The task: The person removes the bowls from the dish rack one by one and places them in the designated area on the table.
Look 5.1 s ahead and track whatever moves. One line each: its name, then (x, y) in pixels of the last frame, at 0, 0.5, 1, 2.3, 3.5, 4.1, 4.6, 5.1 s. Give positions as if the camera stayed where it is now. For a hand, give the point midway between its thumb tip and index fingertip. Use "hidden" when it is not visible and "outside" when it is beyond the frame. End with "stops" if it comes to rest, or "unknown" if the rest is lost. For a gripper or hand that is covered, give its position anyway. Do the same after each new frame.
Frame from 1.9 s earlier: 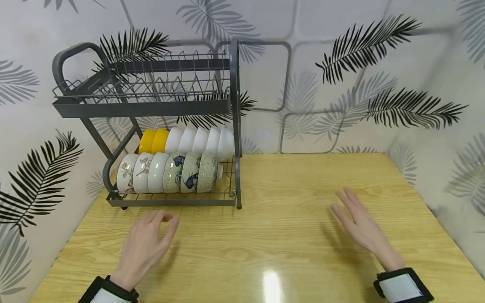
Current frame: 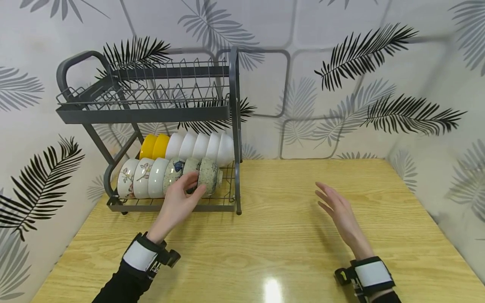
speckled gray-green bowl with blue pattern: (210, 176) (210, 176) (210, 176) (212, 173) (236, 183) (251, 196) (261, 202) (266, 201)
left hand: (207, 176) (209, 172) (211, 171) (205, 169) (233, 183) (250, 201) (259, 212) (262, 213)
right hand: (316, 182) (311, 176) (303, 171) (303, 170) (290, 180) (274, 193) (267, 213) (269, 218)

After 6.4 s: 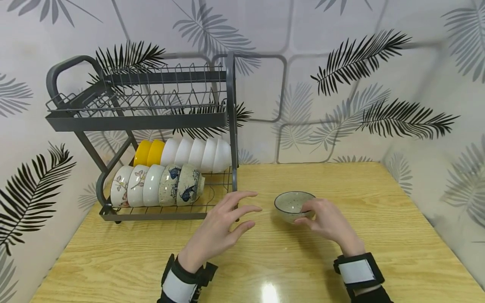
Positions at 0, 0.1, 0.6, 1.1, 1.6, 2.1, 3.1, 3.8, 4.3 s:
speckled gray-green bowl with blue pattern: (295, 207) (296, 207) (304, 204) (307, 202) (309, 199) (308, 195) stops
left hand: (258, 212) (258, 212) (258, 213) (257, 212) (256, 211) (253, 208) (203, 180) (190, 179) (190, 181)
right hand: (295, 215) (296, 215) (302, 216) (304, 216) (305, 213) (308, 207) (304, 202) (303, 192) (303, 191)

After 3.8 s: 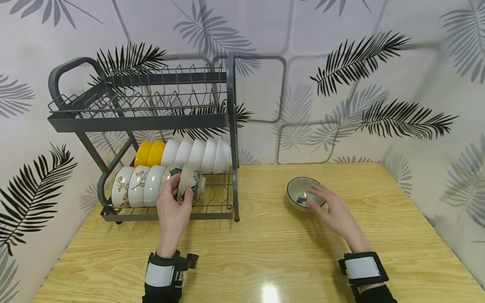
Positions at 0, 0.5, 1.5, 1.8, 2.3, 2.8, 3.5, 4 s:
speckled gray-green bowl with blue pattern: (191, 183) (191, 184) (192, 184) (193, 184) (196, 182) (199, 177) (212, 170) (227, 175)
left hand: (190, 180) (190, 181) (192, 185) (194, 184) (196, 183) (197, 180) (210, 183) (225, 192)

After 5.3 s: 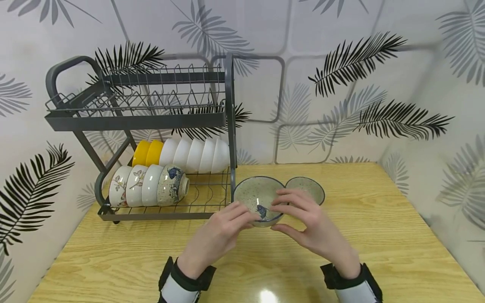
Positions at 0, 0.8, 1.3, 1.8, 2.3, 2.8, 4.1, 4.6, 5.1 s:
speckled gray-green bowl with blue pattern: (259, 200) (267, 204) (282, 196) (299, 188) (308, 186) (308, 189) stops
left hand: (256, 217) (261, 220) (261, 212) (261, 212) (261, 213) (260, 213) (231, 193) (209, 181) (190, 177)
right hand: (270, 214) (272, 224) (285, 215) (296, 205) (303, 200) (303, 202) (301, 204) (300, 194) (300, 192)

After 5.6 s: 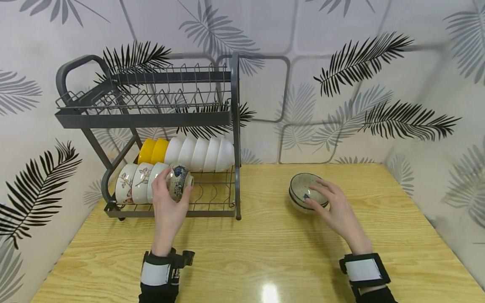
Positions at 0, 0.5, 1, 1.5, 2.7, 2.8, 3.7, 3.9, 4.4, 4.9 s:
speckled gray-green bowl with blue pattern: (179, 183) (178, 183) (178, 183) (178, 183) (182, 180) (184, 179) (203, 175) (212, 178) (227, 183) (235, 186)
left hand: (186, 175) (181, 178) (179, 179) (178, 180) (185, 181) (185, 181) (206, 185) (214, 189) (227, 197) (234, 201)
right hand: (304, 191) (304, 190) (303, 190) (302, 190) (297, 185) (295, 184) (261, 171) (252, 173) (241, 190) (251, 201)

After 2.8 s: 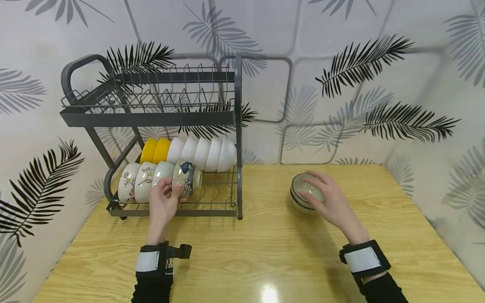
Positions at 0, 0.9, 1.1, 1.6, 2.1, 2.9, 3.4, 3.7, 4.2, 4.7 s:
speckled gray-green bowl with blue pattern: (186, 178) (206, 174) (215, 177) (230, 182) (239, 185) (277, 184) (303, 179) (310, 180) (312, 182) (313, 183)
left hand: (187, 181) (209, 184) (217, 188) (230, 196) (237, 201) (237, 193) (237, 193) unknown
right hand: (297, 184) (264, 170) (254, 172) (243, 190) (253, 200) (285, 199) (309, 193) (313, 193) (315, 195) (312, 198)

